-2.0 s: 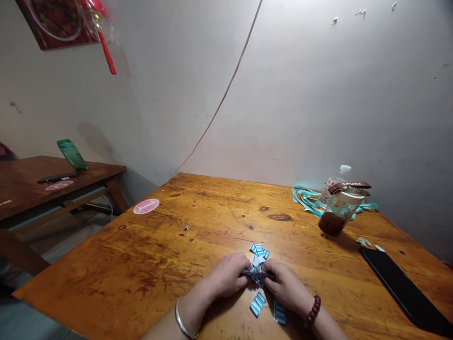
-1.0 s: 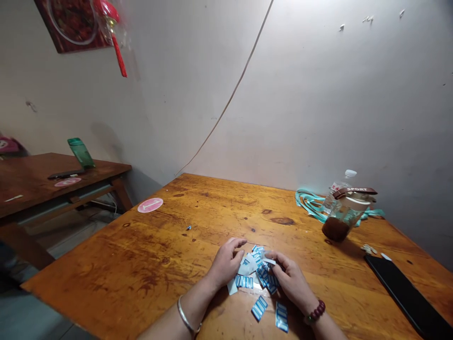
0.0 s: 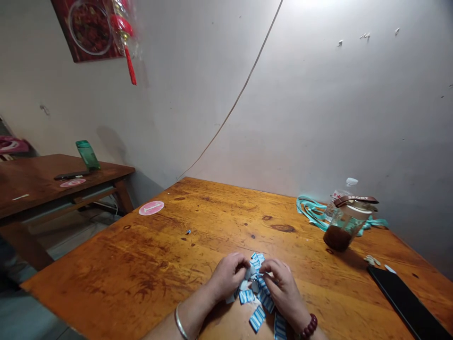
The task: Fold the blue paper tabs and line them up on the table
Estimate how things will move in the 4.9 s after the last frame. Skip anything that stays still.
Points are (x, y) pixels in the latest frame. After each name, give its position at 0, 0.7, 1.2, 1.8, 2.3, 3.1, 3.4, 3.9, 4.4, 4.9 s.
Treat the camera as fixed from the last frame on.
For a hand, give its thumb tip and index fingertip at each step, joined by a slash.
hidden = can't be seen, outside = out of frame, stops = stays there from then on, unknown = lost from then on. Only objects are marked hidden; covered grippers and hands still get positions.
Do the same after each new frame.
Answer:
small stack of blue striped paper tabs: hidden (253, 270) (252, 269) (245, 260) (254, 271) (253, 269) (256, 269) (250, 264) (239, 252) (241, 254)
left hand: (244, 269)/(250, 272) (255, 266)/(256, 271) (256, 266)/(255, 265) (245, 258)/(247, 256) (256, 270)/(258, 274) (255, 268)/(258, 273) (257, 271)/(261, 278) (253, 261)/(255, 265) (241, 247)/(243, 252) (244, 249)/(244, 253)
right hand: (265, 275)/(261, 276) (263, 275)/(254, 275) (259, 279)/(251, 280) (259, 277)/(257, 280) (261, 271)/(261, 277) (259, 273)/(255, 275) (258, 272)/(256, 269) (264, 268)/(260, 271) (247, 298)/(240, 298) (248, 285)/(242, 290)

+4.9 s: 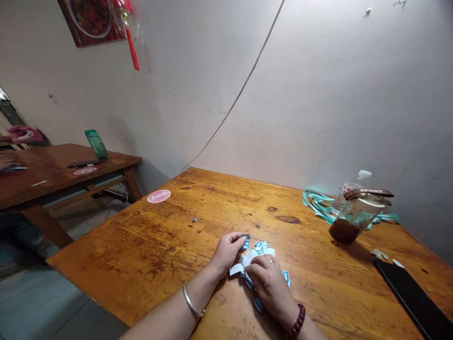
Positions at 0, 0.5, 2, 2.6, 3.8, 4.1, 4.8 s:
small stack of blue striped paper tabs: (246, 242) (257, 250) (244, 240) (249, 247) (259, 256) stops
left hand: (249, 237)/(249, 242) (257, 247)/(260, 253) (246, 236)/(247, 241) (252, 243)/(253, 246) (261, 254)/(259, 257) (258, 251)/(258, 257) (260, 255)/(261, 263)
right hand: (252, 271)/(246, 275) (267, 262)/(261, 258) (255, 279)/(246, 273) (265, 262)/(261, 265) (266, 258)/(263, 259) stops

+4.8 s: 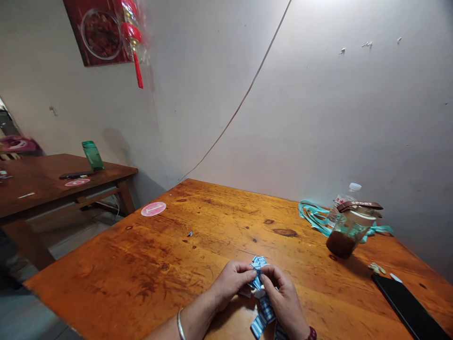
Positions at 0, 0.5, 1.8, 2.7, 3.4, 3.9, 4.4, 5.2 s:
pile of blue striped paper tabs: (263, 303) (263, 303) (263, 303) (255, 294) (259, 319) stops
small stack of blue striped paper tabs: (257, 275) (257, 276) (256, 277) (243, 255) (258, 272) (255, 279) (257, 279) (257, 271)
left hand: (258, 272)/(259, 281) (256, 266)/(264, 276) (257, 276)/(260, 281) (243, 250)/(243, 255) (259, 269)/(258, 276) (255, 268)/(260, 275) (263, 277)/(262, 286) (259, 271)/(262, 278)
right hand: (262, 275)/(259, 277) (264, 275)/(261, 277) (259, 281)/(255, 272) (256, 287)/(250, 271) (263, 274)/(261, 267) (264, 274)/(261, 279) (264, 274)/(259, 278) (259, 280)/(260, 265)

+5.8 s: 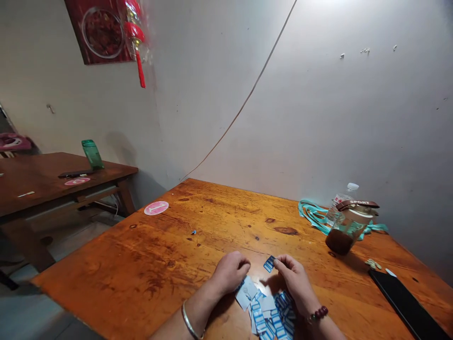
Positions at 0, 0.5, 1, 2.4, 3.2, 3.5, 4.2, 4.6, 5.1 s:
small stack of blue striped paper tabs: (270, 263) (253, 257) stops
small stack of blue striped paper tabs: hidden hidden hidden (263, 271) (257, 266) (265, 278) (253, 262) (257, 269) (264, 273)
left hand: (249, 264)/(250, 271) (252, 279)/(250, 288) (252, 267)/(250, 275) (263, 270)/(263, 271) (260, 261)/(260, 265) (266, 274)/(267, 280) (254, 256)/(255, 260) (261, 264)/(260, 269) (265, 269)/(266, 273)
right hand: (274, 258)/(274, 266) (259, 255)/(258, 259) (275, 255)/(272, 256) (274, 275)/(270, 277) (270, 291)/(270, 300) (271, 279)/(273, 290) (263, 322)/(259, 309) (273, 289)/(276, 295) (273, 283)/(265, 280)

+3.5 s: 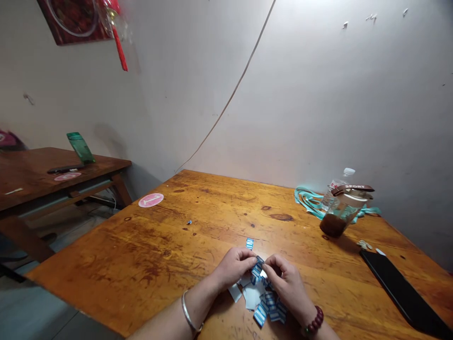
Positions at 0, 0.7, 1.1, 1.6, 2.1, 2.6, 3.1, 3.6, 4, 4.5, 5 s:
small stack of blue striped paper tabs: (258, 263) (247, 250) (251, 255) (258, 259) (248, 248) (247, 247) (252, 253) (256, 256) (253, 253) (250, 250) (258, 258)
left hand: (260, 260)/(261, 266) (248, 243)/(249, 247) (255, 251)/(253, 255) (259, 256)/(260, 259) (249, 244)/(250, 247) (248, 243)/(249, 246) (254, 251)/(254, 255) (257, 252)/(259, 256) (255, 249)/(255, 252) (251, 246)/(251, 249) (260, 255)/(258, 259)
right hand: (264, 264)/(266, 274) (256, 304)/(252, 292) (266, 273)/(269, 279) (266, 268)/(258, 265) (262, 268)/(257, 268) (257, 280)/(255, 291) (264, 264)/(266, 266) (261, 267)/(255, 262) (264, 263)/(259, 259) (262, 273)/(262, 280) (261, 263)/(266, 270)

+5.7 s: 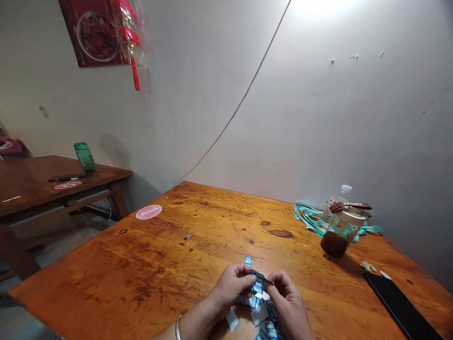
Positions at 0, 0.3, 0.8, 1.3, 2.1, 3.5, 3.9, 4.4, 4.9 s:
left hand: (258, 277)/(257, 280) (261, 282)/(257, 282) (260, 275)/(257, 279) (257, 274)/(261, 288) (261, 283)/(265, 289) (261, 278)/(259, 285) (259, 276)/(261, 284) (260, 280)/(258, 288) (256, 271)/(259, 285)
right hand: (266, 282)/(269, 287) (263, 283)/(264, 275) (265, 284)/(269, 289) (263, 283)/(267, 287) (261, 288)/(262, 293) (262, 283)/(256, 275) (264, 281)/(259, 282) (265, 282)/(263, 282) (263, 283)/(258, 282)

